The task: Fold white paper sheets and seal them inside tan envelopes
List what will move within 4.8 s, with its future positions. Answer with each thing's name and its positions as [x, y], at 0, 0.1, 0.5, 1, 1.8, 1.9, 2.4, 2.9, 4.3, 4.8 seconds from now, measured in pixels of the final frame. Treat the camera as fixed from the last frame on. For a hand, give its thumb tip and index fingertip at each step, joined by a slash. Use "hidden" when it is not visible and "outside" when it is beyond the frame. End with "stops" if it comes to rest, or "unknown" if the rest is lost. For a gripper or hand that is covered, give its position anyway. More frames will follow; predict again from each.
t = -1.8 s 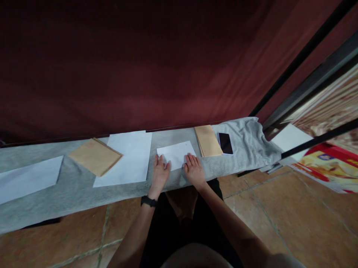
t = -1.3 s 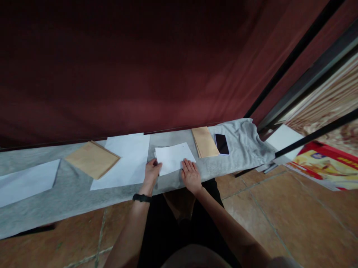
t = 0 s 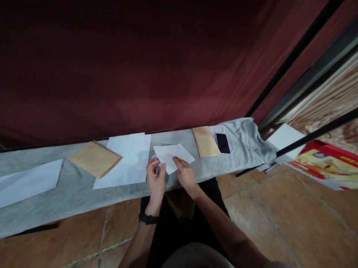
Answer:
folded white paper sheet: [173, 157] [173, 154] [175, 149] [175, 157] stops
left hand: [163, 165]/[158, 162] [157, 164]/[150, 159] [167, 163]/[165, 159] [165, 167]/[158, 157] [175, 171]/[173, 160] [175, 170]/[170, 160] [166, 171]/[160, 162] [177, 176]/[177, 164] [173, 166]/[169, 156] [168, 164]/[164, 155]
right hand: [179, 168]/[173, 158] [180, 162]/[175, 155] [184, 155]/[180, 153] [192, 160]/[192, 153] [178, 169]/[179, 159] [180, 168]/[182, 158] [188, 168]/[192, 158] [177, 175]/[178, 164] [178, 164]/[180, 155] [183, 159]/[186, 152]

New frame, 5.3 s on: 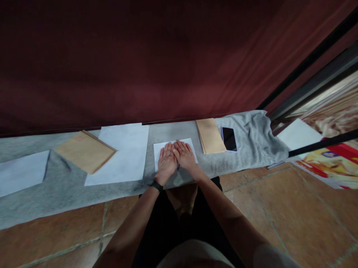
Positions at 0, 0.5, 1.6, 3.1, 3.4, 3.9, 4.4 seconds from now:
left hand: [174, 156]/[173, 146] [169, 154]/[164, 145] [167, 156]/[159, 147] [159, 170]/[164, 163] [162, 170]/[163, 169] [160, 161]/[161, 165] [160, 157]/[158, 159]
right hand: [174, 152]/[174, 144] [180, 149]/[183, 141] [193, 152]/[194, 149] [185, 172]/[182, 171] [185, 168]/[183, 164] [187, 156]/[187, 158] [184, 153]/[187, 154]

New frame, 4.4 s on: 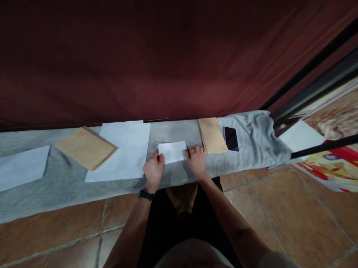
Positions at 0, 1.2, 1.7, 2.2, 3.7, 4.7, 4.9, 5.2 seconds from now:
left hand: [161, 155]/[159, 157] [183, 167]/[176, 155] [176, 168]/[166, 157] [175, 169]/[172, 158] [175, 152]/[167, 142] unknown
right hand: [186, 152]/[189, 153] [180, 169]/[177, 157] [182, 166]/[185, 154] [179, 166]/[178, 156] [182, 161]/[181, 152] [181, 154]/[181, 144] [184, 160]/[183, 151] [187, 165]/[184, 158]

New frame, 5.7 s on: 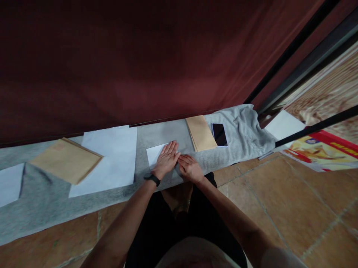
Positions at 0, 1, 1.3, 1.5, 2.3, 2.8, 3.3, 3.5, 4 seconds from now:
left hand: [178, 154]/[177, 145] [175, 168]/[177, 157] [175, 171]/[176, 161] [175, 172]/[175, 161] [170, 161]/[166, 152] [164, 158]/[158, 149] [164, 157]/[154, 149] stops
right hand: [180, 165]/[175, 160] [181, 162]/[176, 158] [170, 163]/[166, 155] [169, 159]/[165, 152] [169, 155]/[167, 145] [169, 154]/[168, 144] [173, 151]/[173, 143] [176, 152]/[175, 143] [181, 160]/[177, 154]

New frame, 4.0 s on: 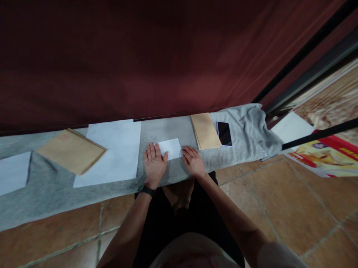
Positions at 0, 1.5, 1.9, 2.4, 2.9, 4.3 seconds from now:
left hand: [167, 154]/[157, 144] [181, 150]/[181, 141] [181, 148]/[179, 138] [181, 149]/[181, 140] [182, 158]/[182, 148] [166, 170]/[161, 157]
right hand: [184, 157]/[181, 151] [185, 159]/[179, 153] [186, 159]/[179, 153] [185, 159]/[179, 153] [185, 159]/[180, 153] [176, 166]/[177, 153]

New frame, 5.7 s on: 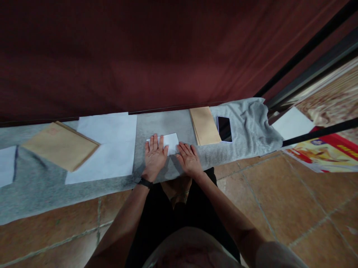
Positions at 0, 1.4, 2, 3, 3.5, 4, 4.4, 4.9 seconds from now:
folded white paper sheet: [163, 145] [162, 146] [163, 146] [164, 146] [165, 147] [166, 148] [167, 148] [174, 142]
left hand: [167, 148]/[162, 137] [166, 148]/[163, 137] [167, 148]/[163, 137] [157, 148]/[151, 141] [157, 150]/[150, 143] unknown
right hand: [177, 157]/[176, 147] [169, 145]/[170, 135] [172, 153]/[172, 142] [166, 167]/[168, 154] [170, 162]/[173, 150] [169, 162]/[173, 149] [172, 160]/[171, 148] [174, 147]/[168, 151]

